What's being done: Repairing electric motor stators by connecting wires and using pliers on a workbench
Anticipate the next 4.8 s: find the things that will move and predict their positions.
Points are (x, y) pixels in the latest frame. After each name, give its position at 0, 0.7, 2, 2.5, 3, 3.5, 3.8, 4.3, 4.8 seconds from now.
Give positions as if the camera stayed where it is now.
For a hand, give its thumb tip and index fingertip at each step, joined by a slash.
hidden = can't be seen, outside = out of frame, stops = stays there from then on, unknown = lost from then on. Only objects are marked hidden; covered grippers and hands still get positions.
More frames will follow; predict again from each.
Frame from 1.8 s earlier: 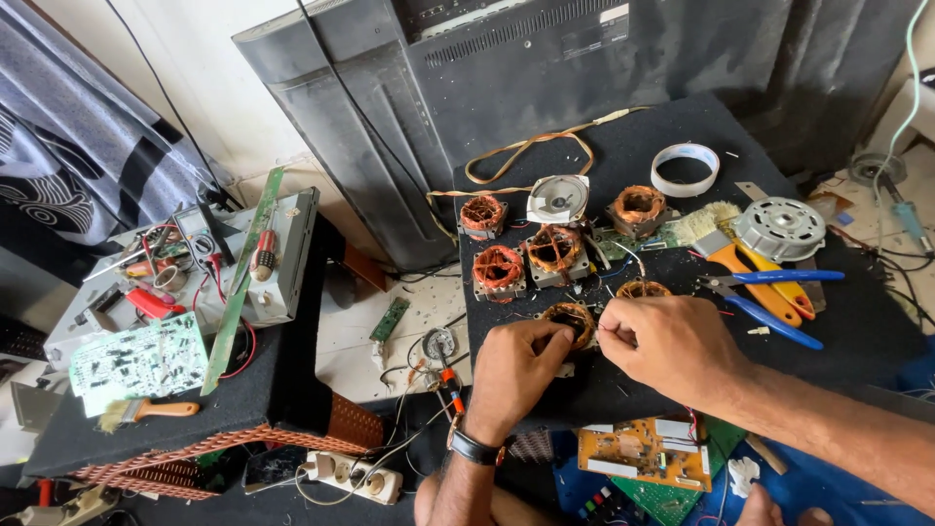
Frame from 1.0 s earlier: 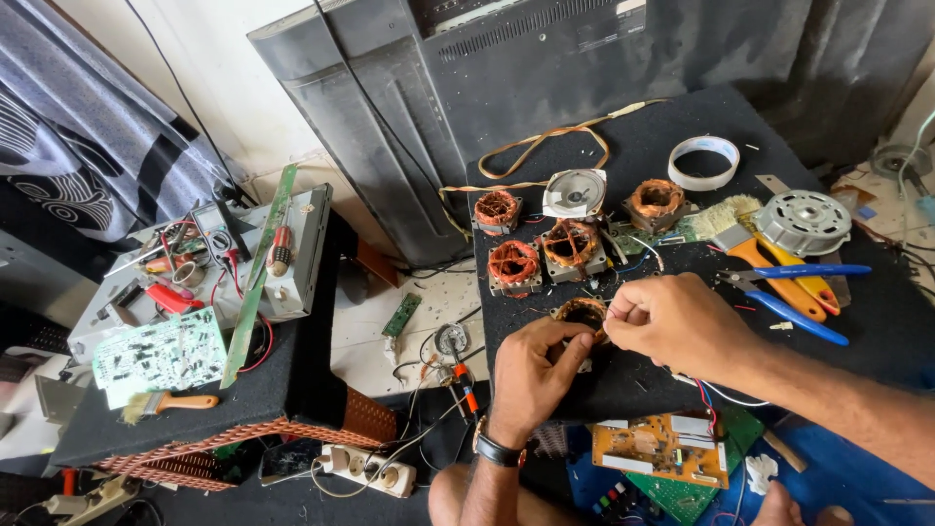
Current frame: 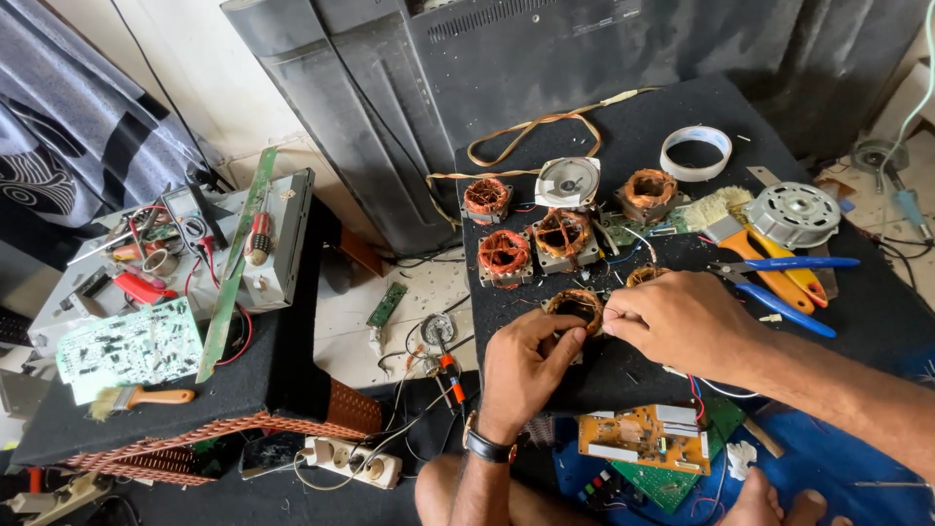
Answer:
left hand: (582, 331)/(584, 324) (578, 323)/(587, 316) (567, 325)/(570, 320) (563, 321)/(572, 319) (564, 319)/(572, 319) (570, 316)/(578, 317) (584, 318)/(584, 320) (584, 317)/(583, 327) (562, 317)/(574, 315)
right hand: (613, 313)/(639, 331) (607, 309)/(632, 331) (613, 313)/(620, 325) (613, 302)/(633, 324) (609, 308)/(619, 328) stops

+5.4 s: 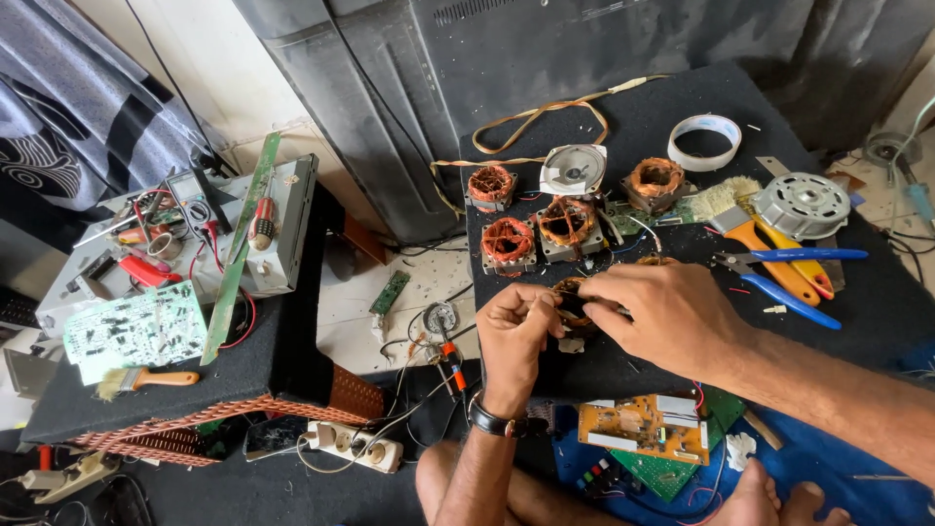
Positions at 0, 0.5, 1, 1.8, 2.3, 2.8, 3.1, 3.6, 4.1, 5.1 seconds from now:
left hand: (551, 301)/(560, 299) (557, 299)/(565, 299) (586, 311)/(559, 287) (588, 315)/(563, 275) (595, 315)/(587, 288) (606, 306)/(598, 309) (604, 305)/(604, 298) (595, 302)/(590, 308) (587, 312)/(588, 309) (579, 291)/(589, 293)
right hand: (592, 298)/(596, 309) (587, 303)/(583, 316) (578, 302)/(584, 326) (609, 294)/(619, 313) (626, 323)/(637, 345) (610, 276)/(595, 293) (603, 276)/(594, 287) (598, 280)/(587, 273) (605, 279)/(604, 282) (565, 316)/(580, 323)

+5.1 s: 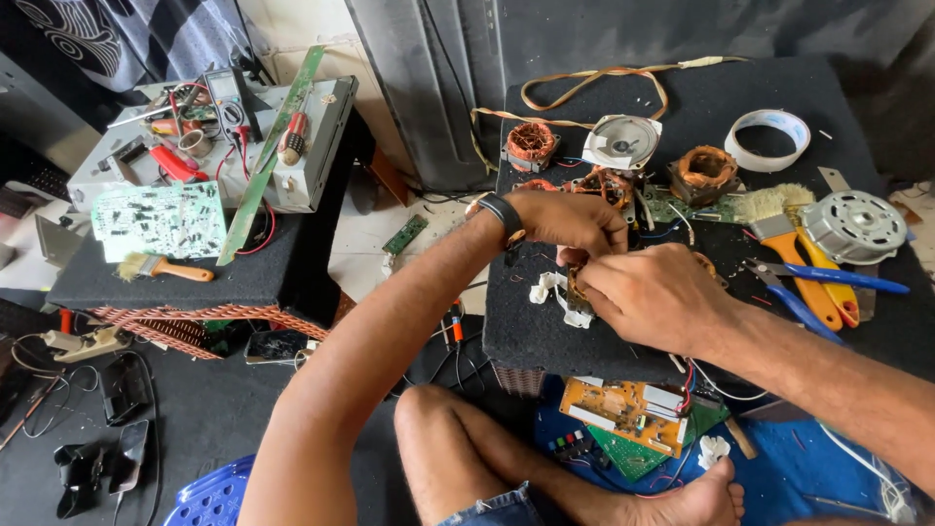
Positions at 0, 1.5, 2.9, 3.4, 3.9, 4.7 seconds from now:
left hand: (604, 265)/(614, 269) (624, 288)/(625, 282) (598, 280)/(617, 282) (591, 274)/(603, 280) (611, 267)/(612, 281) (618, 291)/(619, 273)
right hand: (586, 286)/(599, 297) (629, 253)/(619, 249) (606, 293)/(610, 299) (609, 292)/(620, 303) (624, 283)/(613, 295) (615, 238)/(611, 249)

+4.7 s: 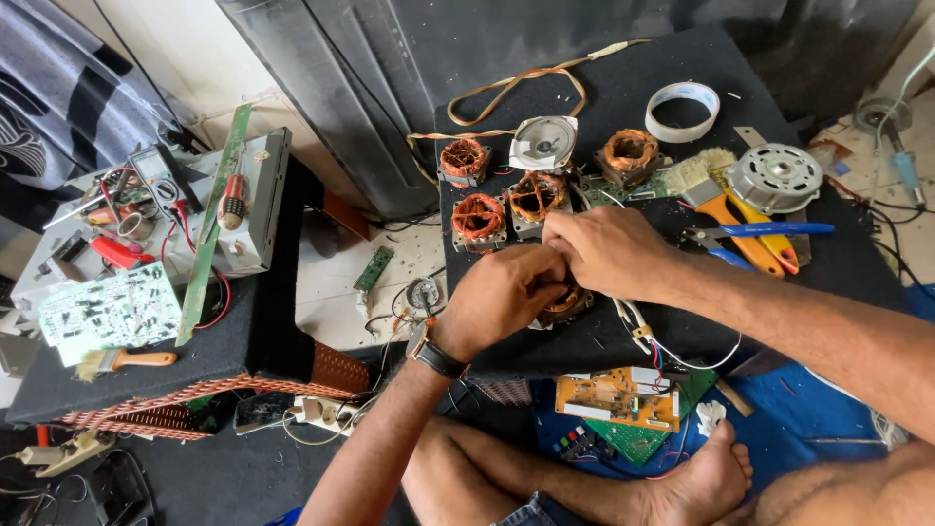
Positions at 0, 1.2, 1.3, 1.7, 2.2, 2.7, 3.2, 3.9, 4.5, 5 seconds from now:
left hand: (567, 293)/(564, 276) (552, 290)/(552, 300) (556, 289)/(554, 303) (556, 276)/(555, 295) (559, 297)/(567, 298) (566, 299)/(571, 296) (563, 298)/(571, 286) (559, 303)/(554, 298) (547, 275)/(538, 294) (558, 265)/(556, 297)
right hand: (555, 241)/(554, 252) (554, 293)/(561, 307) (552, 292)/(564, 307) (557, 295)/(557, 303) (587, 270)/(576, 270) (577, 249)/(581, 263) (572, 259)/(571, 263) (571, 262)/(567, 265) (552, 293)/(557, 308) (545, 295)/(556, 312)

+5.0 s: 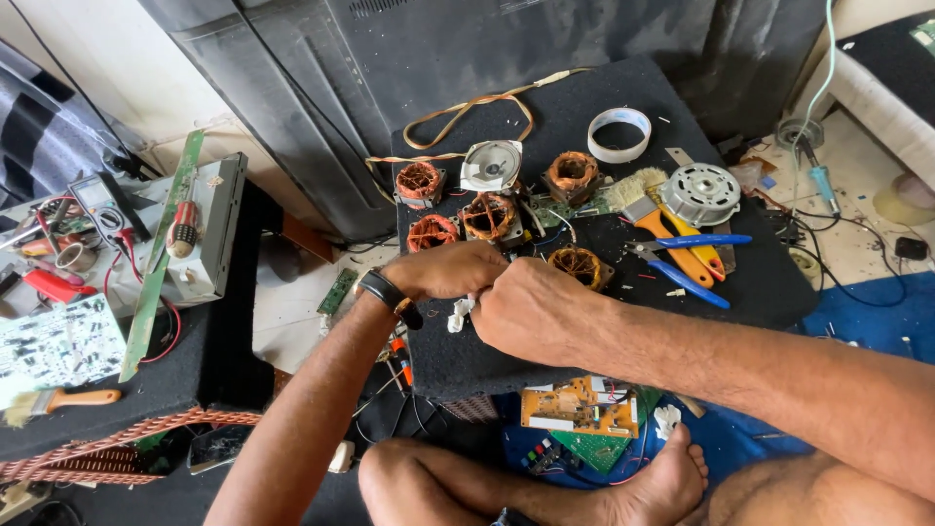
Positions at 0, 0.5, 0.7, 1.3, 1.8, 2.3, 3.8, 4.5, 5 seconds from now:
left hand: (512, 278)/(512, 309) (515, 275)/(507, 311) (512, 256)/(510, 300) (496, 256)/(513, 293) (510, 305)/(502, 289) (503, 298)/(507, 299) (498, 280)/(515, 279) (505, 305)/(508, 274) (506, 303)/(506, 293)
right hand: (500, 307)/(511, 323) (514, 294)/(522, 302) (507, 300)/(508, 313) (510, 274)/(514, 280) (506, 269)/(512, 273) (507, 268)/(508, 271) (502, 310)/(505, 320) (513, 277)/(514, 278) (510, 275)/(509, 274)

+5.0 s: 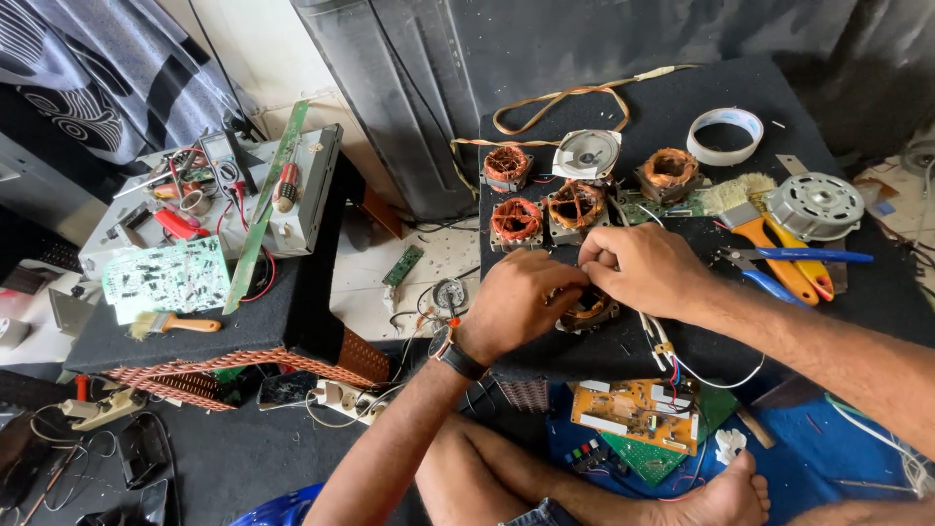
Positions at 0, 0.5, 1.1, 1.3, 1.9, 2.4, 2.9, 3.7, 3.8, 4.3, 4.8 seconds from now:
left hand: (581, 294)/(584, 284) (581, 290)/(578, 294) (574, 289)/(574, 289) (575, 291)/(572, 293) (567, 273)/(585, 267) (570, 255)/(587, 263) (566, 268)/(583, 265) (579, 290)/(583, 286) (578, 285)/(576, 288) (581, 286)/(571, 292) (572, 290)/(583, 261)
right hand: (588, 268)/(586, 266) (591, 265)/(584, 268) (596, 276)/(588, 275) (596, 279)/(590, 278) (569, 295)/(568, 302) (570, 298)/(574, 307) (573, 278)/(579, 284) (586, 266)/(590, 270) (588, 265)/(591, 270) (598, 276)/(607, 285) (592, 281)/(599, 292)

